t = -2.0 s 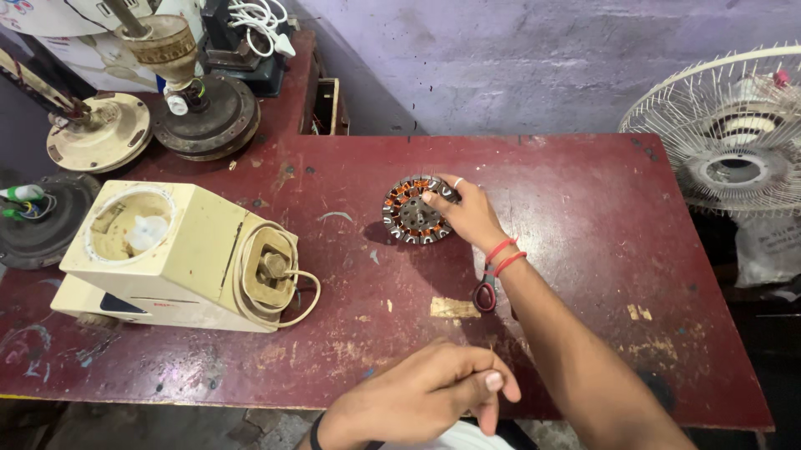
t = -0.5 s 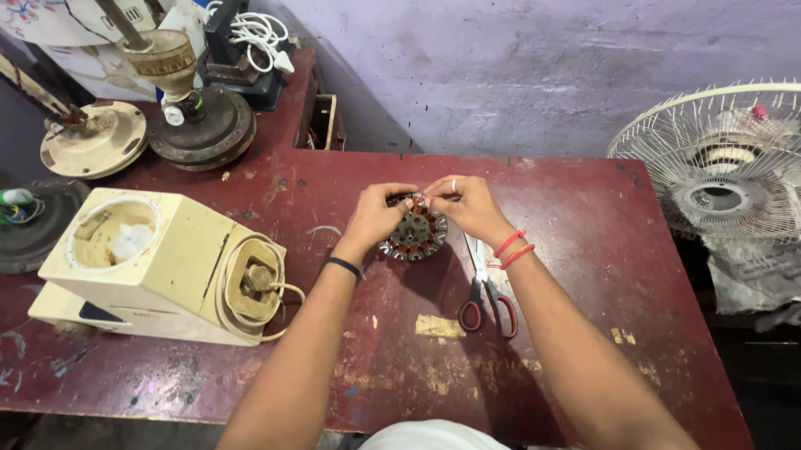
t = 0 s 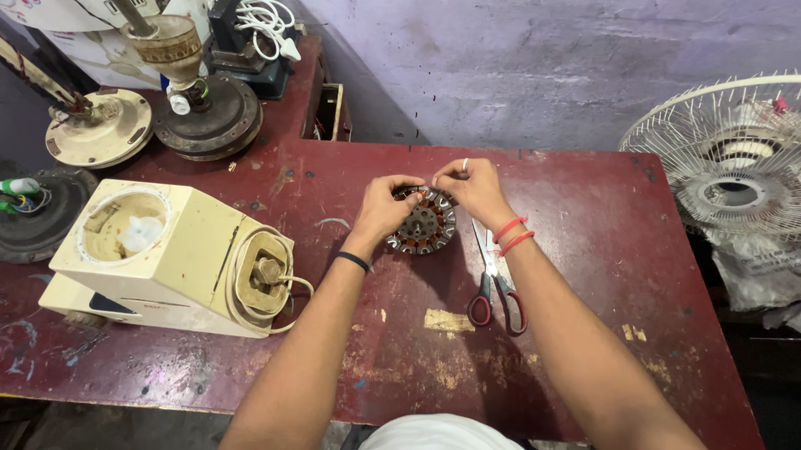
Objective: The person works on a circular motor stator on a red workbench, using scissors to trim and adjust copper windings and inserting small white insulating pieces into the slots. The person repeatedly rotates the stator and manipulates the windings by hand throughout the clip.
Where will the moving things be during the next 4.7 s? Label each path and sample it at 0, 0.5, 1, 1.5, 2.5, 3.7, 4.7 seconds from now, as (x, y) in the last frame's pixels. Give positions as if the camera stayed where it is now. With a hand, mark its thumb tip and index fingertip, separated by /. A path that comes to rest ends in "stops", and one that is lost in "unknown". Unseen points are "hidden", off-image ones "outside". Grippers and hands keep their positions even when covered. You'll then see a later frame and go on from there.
circular motor stator with copper windings: (419, 221) (420, 223) (417, 221) (415, 223) (428, 237) stops
left hand: (418, 196)/(419, 183) (413, 188)/(423, 188) (405, 185)/(424, 185) (409, 197)/(419, 193) (406, 218)/(421, 207) (437, 213)/(428, 203) (432, 212)/(425, 204)
right hand: (440, 180)/(436, 180) (437, 183)/(431, 186) (440, 184)/(447, 194) (445, 235)/(447, 228) (439, 269)/(428, 268) (447, 374)/(431, 367) outside/(524, 441)

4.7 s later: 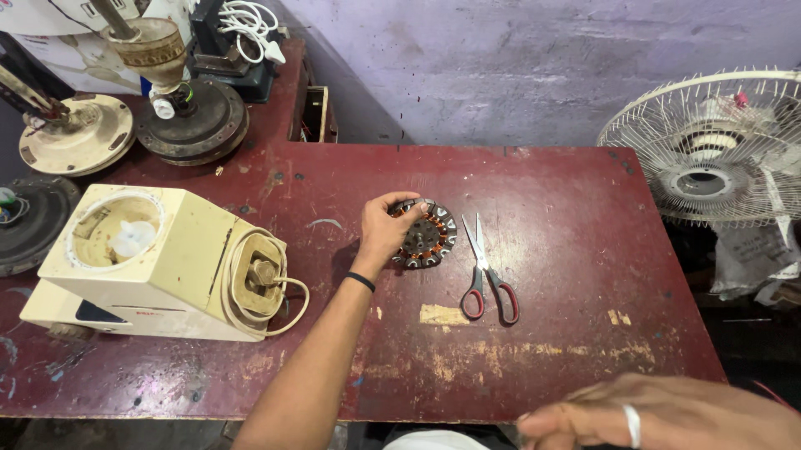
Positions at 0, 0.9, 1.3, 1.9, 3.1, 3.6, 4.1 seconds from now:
left hand: (423, 207)/(416, 200) (405, 219)/(410, 192) (393, 224)/(401, 186) (408, 219)/(421, 195) (422, 210)/(421, 194) (419, 208)/(415, 196) (415, 212)/(415, 202)
right hand: outside/(526, 414) (588, 180)/(577, 154) (424, 232)/(434, 216) (437, 237)/(435, 235) (433, 189)/(433, 189) (444, 200)/(441, 199) (438, 203)/(435, 201)

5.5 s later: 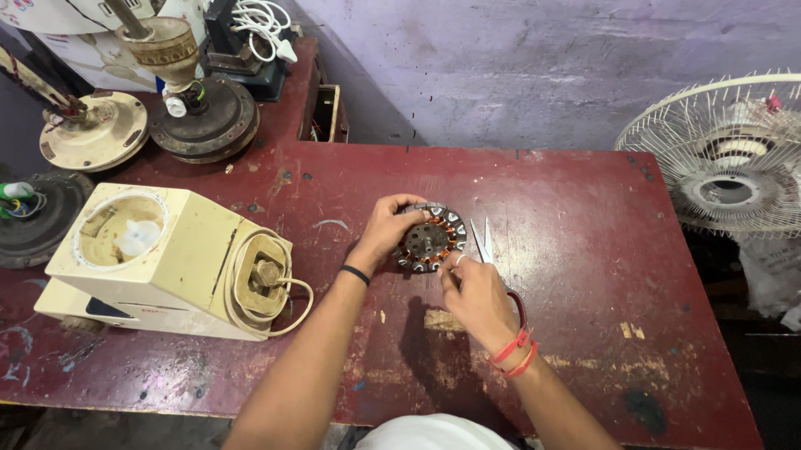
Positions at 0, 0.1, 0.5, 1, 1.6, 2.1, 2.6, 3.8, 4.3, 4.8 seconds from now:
right hand: (446, 273)/(444, 273) (442, 279)/(442, 280) (439, 281)/(442, 284) (441, 279)/(440, 278) (435, 349)/(428, 344) outside outside (439, 248)/(439, 250) (438, 380)/(427, 386) outside

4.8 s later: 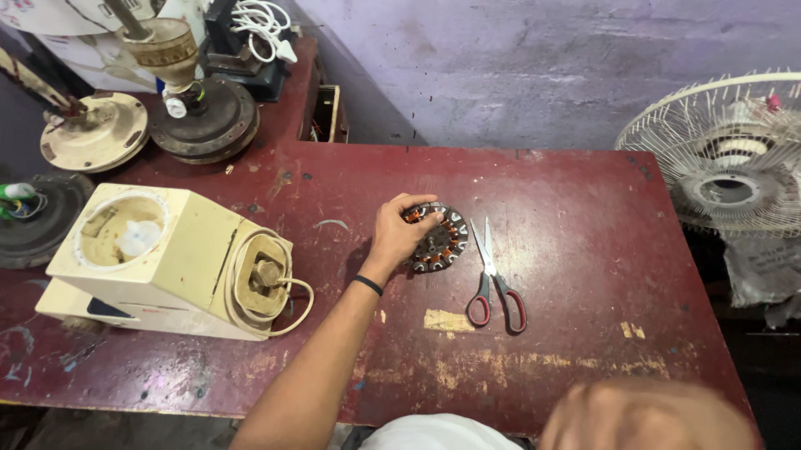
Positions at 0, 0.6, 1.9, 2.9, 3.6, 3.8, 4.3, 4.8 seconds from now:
left hand: (439, 216)/(433, 199) (422, 209)/(431, 199) (426, 213)/(433, 201) (416, 214)/(426, 200) stops
right hand: outside (468, 217)/(470, 215) (448, 206)/(446, 208) (439, 193)/(441, 192) (451, 213)/(449, 208) (450, 211)/(450, 207) (448, 224)/(447, 223) (456, 243)/(454, 245)

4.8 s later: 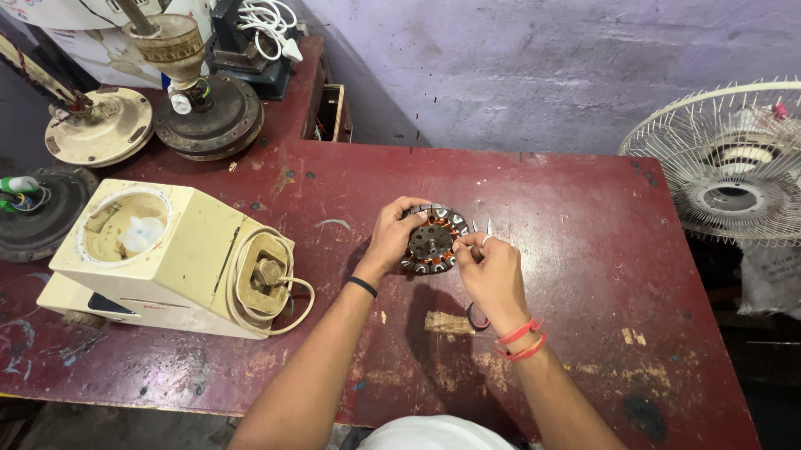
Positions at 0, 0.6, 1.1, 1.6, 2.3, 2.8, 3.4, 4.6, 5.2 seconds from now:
right hand: (460, 246)/(458, 248) (457, 260)/(453, 259) (459, 242)/(468, 227) (441, 219)/(436, 199) (444, 217)/(445, 195) (439, 221)/(442, 204) (455, 228)/(456, 227) outside outside

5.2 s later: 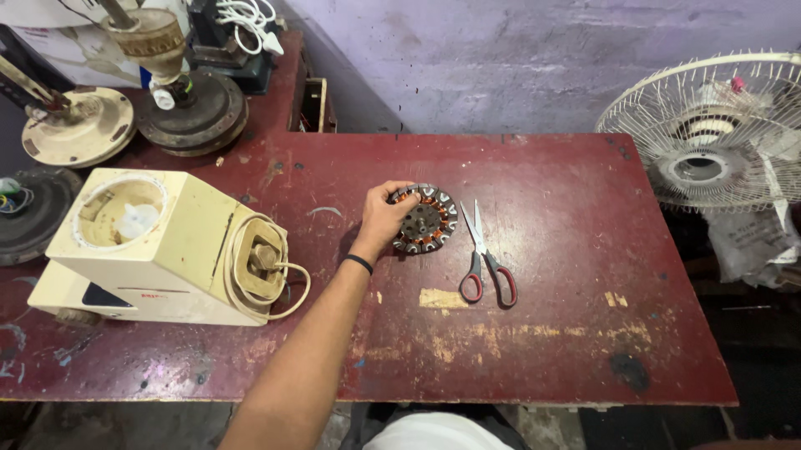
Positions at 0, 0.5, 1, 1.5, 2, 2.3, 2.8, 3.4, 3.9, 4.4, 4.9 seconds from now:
left hand: (416, 196)/(414, 188) (418, 197)/(416, 189) (417, 195)/(414, 188) (421, 195)/(417, 187) (417, 202)/(431, 195) (420, 197)/(421, 183) (419, 195)/(422, 177) (416, 194)/(418, 184) (424, 194)/(425, 187) stops
right hand: (470, 401)/(469, 395) (652, 236)/(647, 233) (420, 194)/(429, 205) (432, 204)/(431, 203) (434, 218)/(427, 218) (439, 175)/(438, 174) (433, 174)/(434, 173) (448, 187)/(448, 186) (450, 191)/(450, 188) (449, 191)/(450, 189) (438, 205)/(441, 203)

